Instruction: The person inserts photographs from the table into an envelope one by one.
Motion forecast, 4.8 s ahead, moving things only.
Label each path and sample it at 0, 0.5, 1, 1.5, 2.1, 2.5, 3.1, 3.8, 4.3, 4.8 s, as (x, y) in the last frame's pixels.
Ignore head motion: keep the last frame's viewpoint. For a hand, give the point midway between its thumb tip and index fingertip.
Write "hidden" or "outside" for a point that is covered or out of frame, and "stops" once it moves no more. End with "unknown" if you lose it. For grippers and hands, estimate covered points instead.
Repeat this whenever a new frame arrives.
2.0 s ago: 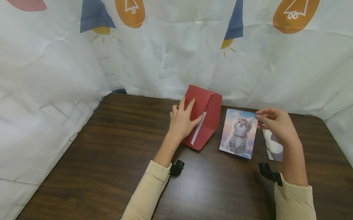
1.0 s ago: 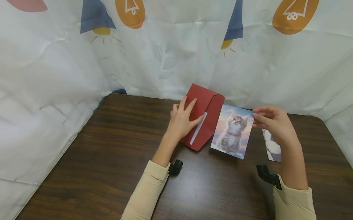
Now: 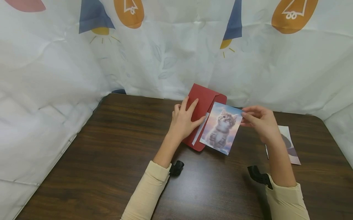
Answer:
red envelope: (202, 114) (203, 114) (203, 114) (203, 114) (205, 114) (205, 115) (206, 115) (208, 116) stops
kitten photograph: (222, 128) (218, 127) (215, 127) (213, 127) (212, 127) (212, 128) stops
left hand: (196, 108) (197, 109) (197, 109) (197, 109) (198, 109) (199, 110) (200, 110) (202, 111) stops
right hand: (238, 113) (234, 113) (232, 113) (230, 113) (227, 113) (226, 113) (225, 113) (223, 113) stops

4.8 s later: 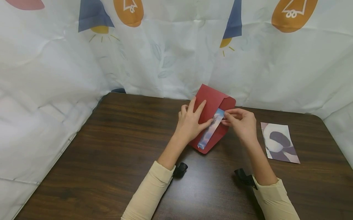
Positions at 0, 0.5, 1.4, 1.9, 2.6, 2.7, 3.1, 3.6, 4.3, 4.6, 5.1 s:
right hand: (221, 113) (219, 113) (219, 113) (219, 113) (219, 113) (219, 113) (223, 111) (230, 114) (241, 118) (247, 119) (256, 119)

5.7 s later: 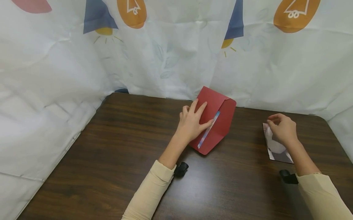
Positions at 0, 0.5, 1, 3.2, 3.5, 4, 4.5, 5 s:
panda photograph: (279, 145) (279, 145) (279, 145) hidden (279, 145) (278, 144) (275, 143) (270, 143)
right hand: (266, 120) (272, 122) (278, 122) unknown

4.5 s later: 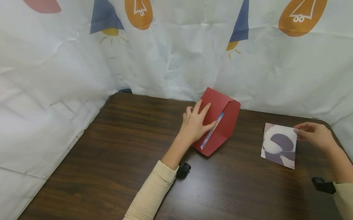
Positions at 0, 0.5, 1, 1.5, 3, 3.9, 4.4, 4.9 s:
panda photograph: (279, 145) (275, 145) (271, 144) (267, 143) (257, 138) (251, 136) (249, 136) (246, 136)
right hand: (294, 130) (291, 130) (287, 129) (283, 129) (272, 123) (266, 121) (264, 120) (263, 119)

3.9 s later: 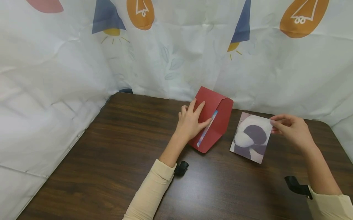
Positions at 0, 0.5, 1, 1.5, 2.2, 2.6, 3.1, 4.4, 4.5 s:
panda photograph: (252, 137) (249, 136) (247, 137) (244, 136) (238, 134) (234, 133) (230, 132) (222, 130) (220, 130)
right hand: (267, 122) (265, 121) (264, 120) (261, 119) (253, 117) (249, 117) (245, 115) (237, 115) (236, 115)

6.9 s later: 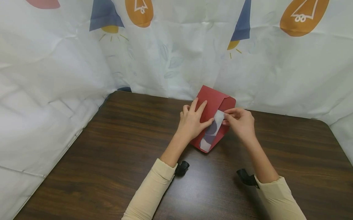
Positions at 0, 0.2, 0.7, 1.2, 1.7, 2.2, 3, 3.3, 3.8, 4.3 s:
red envelope: (211, 116) (211, 115) (211, 115) (212, 115) (212, 115) (213, 115) (212, 116) (211, 118) (207, 125) (204, 132)
panda photograph: (212, 130) (212, 130) (212, 129) (211, 128) (211, 128) (211, 129) (211, 128) (209, 129) (207, 135) (204, 140)
left hand: (205, 110) (205, 110) (205, 110) (205, 110) (205, 110) (207, 111) (206, 111) (205, 112) (202, 117) (200, 123)
right hand: (220, 113) (220, 114) (220, 113) (218, 112) (217, 111) (217, 110) (218, 111) (222, 112) (226, 116) (226, 119)

